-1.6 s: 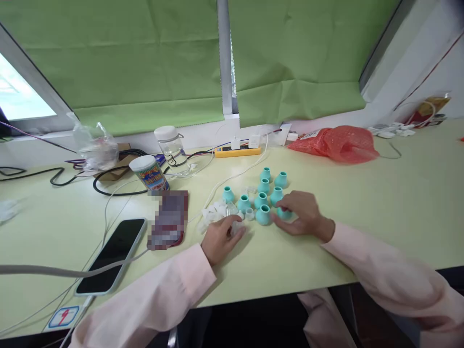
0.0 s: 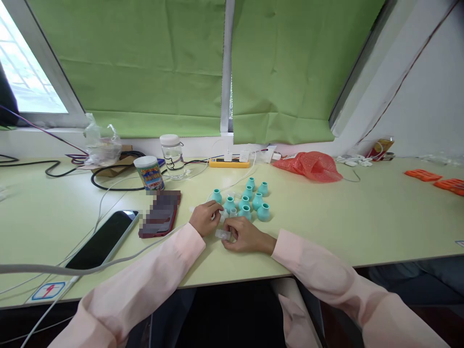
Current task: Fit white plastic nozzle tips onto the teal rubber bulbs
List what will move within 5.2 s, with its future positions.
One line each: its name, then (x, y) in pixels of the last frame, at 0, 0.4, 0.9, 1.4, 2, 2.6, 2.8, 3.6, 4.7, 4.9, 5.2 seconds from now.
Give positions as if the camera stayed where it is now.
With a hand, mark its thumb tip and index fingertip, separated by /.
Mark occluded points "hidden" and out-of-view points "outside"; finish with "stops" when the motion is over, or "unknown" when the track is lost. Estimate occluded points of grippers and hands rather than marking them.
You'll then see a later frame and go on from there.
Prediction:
left hand: (217, 212)/(224, 213) (214, 211)/(223, 209) (204, 209)/(212, 214) (207, 213)/(211, 215) (214, 214)/(216, 208) (214, 216)/(215, 211) (213, 216)/(215, 210) (222, 217)/(226, 215) (217, 244)/(225, 238) stops

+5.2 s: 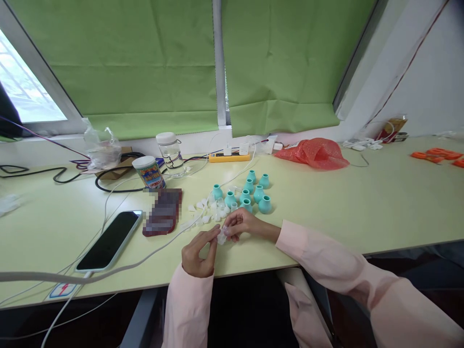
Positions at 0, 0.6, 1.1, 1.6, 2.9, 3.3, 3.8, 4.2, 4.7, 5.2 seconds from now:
teal rubber bulb: (246, 205) (246, 205) (246, 205) (246, 205) (245, 206) (246, 203) (233, 228) stops
clear plastic connector: (223, 237) (223, 233) (220, 237) (221, 240) (208, 237) (211, 235) (211, 231) (213, 234) (220, 237) (220, 236)
left hand: (216, 241)/(223, 231) (217, 241)/(224, 230) (223, 242)/(221, 234) (222, 245)/(224, 236) (213, 237)/(211, 223) (218, 236)/(209, 229) (216, 235)/(207, 227) (217, 238)/(215, 228) (223, 244)/(218, 235) (220, 241)/(217, 234)
right hand: (224, 234)/(225, 234) (225, 230)/(226, 230) (225, 241)/(218, 234) (226, 242)/(222, 237) (242, 200)/(244, 198) (239, 204)/(245, 199) (229, 229)/(227, 214) (229, 246)/(219, 232) (235, 230)/(222, 220) (234, 232)/(225, 224)

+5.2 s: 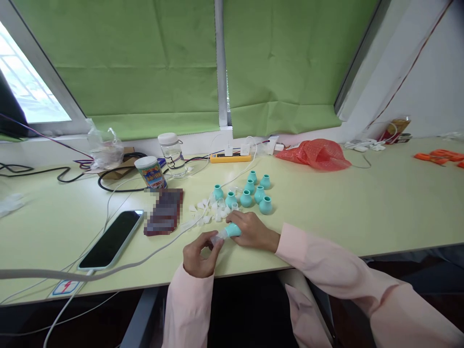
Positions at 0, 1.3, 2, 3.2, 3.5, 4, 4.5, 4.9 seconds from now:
teal rubber bulb: (233, 230) (237, 231) (241, 219) (237, 229) (236, 231) (235, 235) (243, 243) (245, 240)
clear plastic connector: (220, 237) (224, 237) (234, 216) (225, 230) (225, 231) stops
left hand: (220, 241)/(217, 234) (226, 242)/(221, 228) (209, 229)/(213, 217) (213, 230)/(212, 230) (213, 230)/(211, 231) (211, 227)/(209, 233) (214, 227)/(215, 231) (218, 227)/(223, 235)
right hand: (235, 232)/(226, 224) (232, 244)/(231, 240) (229, 221)/(236, 223) (234, 231)/(233, 230) (232, 234)/(233, 233) (222, 243)/(233, 244) (224, 240)/(232, 248) (226, 238)/(234, 244)

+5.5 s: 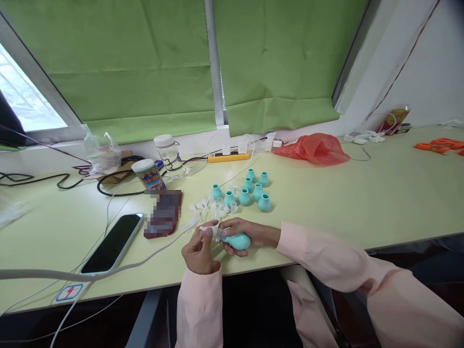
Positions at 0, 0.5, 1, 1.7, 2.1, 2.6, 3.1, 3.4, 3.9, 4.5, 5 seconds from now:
teal rubber bulb: (240, 241) (281, 171) (278, 181) stops
clear plastic connector: (220, 235) (288, 153) (281, 171) stops
white plastic nozzle tip: (210, 231) (293, 143) (282, 165) stops
clear plastic connector: hidden hidden hidden hidden (217, 211) (213, 222) (210, 227) (213, 227) (217, 230) stops
left hand: (211, 229)/(219, 231) (219, 230)/(222, 227) (221, 230)/(224, 226) (208, 229)/(211, 225) (201, 233)/(203, 229) (211, 228)/(209, 222) (212, 228)/(210, 222) (220, 229)/(209, 225) (221, 232)/(214, 225) stops
right hand: (224, 234)/(221, 240) (290, 158)/(284, 159) (277, 175)/(280, 173) (226, 222)/(219, 213) (218, 223)/(211, 214) (217, 232)/(215, 222) (225, 218)/(221, 216) (226, 220)/(229, 221) (227, 219)/(222, 220) (223, 226)/(220, 219) (224, 230)/(224, 226)

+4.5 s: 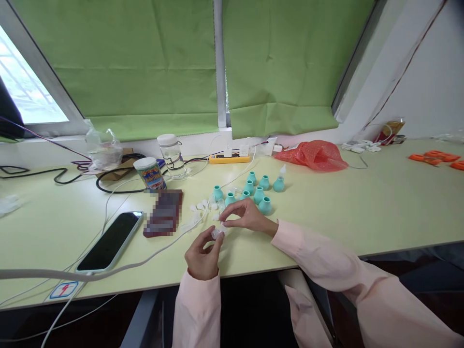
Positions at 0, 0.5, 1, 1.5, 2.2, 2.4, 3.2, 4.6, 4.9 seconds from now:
teal rubber bulb: (265, 205) (265, 205) (265, 205) (265, 205) (265, 205) (265, 205) (261, 201) (241, 233) (240, 232)
teal rubber bulb: (259, 195) (259, 195) (259, 195) (259, 195) (259, 195) (259, 195) (255, 194) (278, 203) (278, 203)
clear plastic connector: (217, 232) (216, 233) (216, 233) (215, 234) (216, 234) (214, 234) (211, 233) (226, 236) (226, 236)
left hand: (222, 233)/(213, 227) (221, 232)/(213, 227) (221, 233)/(213, 228) (220, 233)/(212, 228) (221, 234)/(214, 229) (220, 233)/(210, 226) (218, 231)/(216, 223) (228, 237)/(223, 230) (229, 238)/(224, 231)
right hand: (224, 227)/(221, 220) (225, 230)/(225, 227) (225, 228)/(224, 229) (226, 230)/(218, 226) (228, 227)/(222, 232) (235, 212)/(230, 212) (259, 208)/(258, 200) (237, 235)/(232, 233) (237, 240)/(233, 238)

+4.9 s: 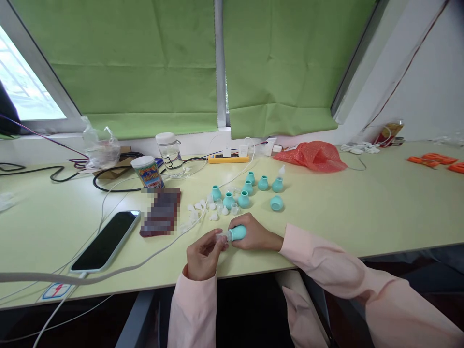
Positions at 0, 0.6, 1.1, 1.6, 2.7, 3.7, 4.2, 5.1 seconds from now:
teal rubber bulb: (238, 233) (238, 233) (247, 212) (249, 214) (240, 230) (243, 233) (242, 236) (239, 237)
clear plastic connector: (224, 237) (225, 238) (237, 205) (239, 208) (228, 232) (233, 231) (231, 235) (227, 235)
white plastic nozzle tip: hidden hidden hidden hidden (200, 221) (218, 234) (219, 236) (216, 232)
left hand: (227, 239)/(222, 232) (229, 241)/(225, 232) (204, 230)/(204, 220) (218, 225)/(221, 221) (206, 218)/(201, 221) (223, 237)/(218, 230) (224, 239)/(220, 232) (219, 233)/(220, 235)
right hand: (235, 240)/(231, 239) (235, 246)/(234, 243) (236, 212)/(237, 214) (237, 215)/(239, 216) (230, 234)/(232, 232) (236, 233)/(236, 233) (235, 236)/(235, 237) (226, 243)/(225, 235)

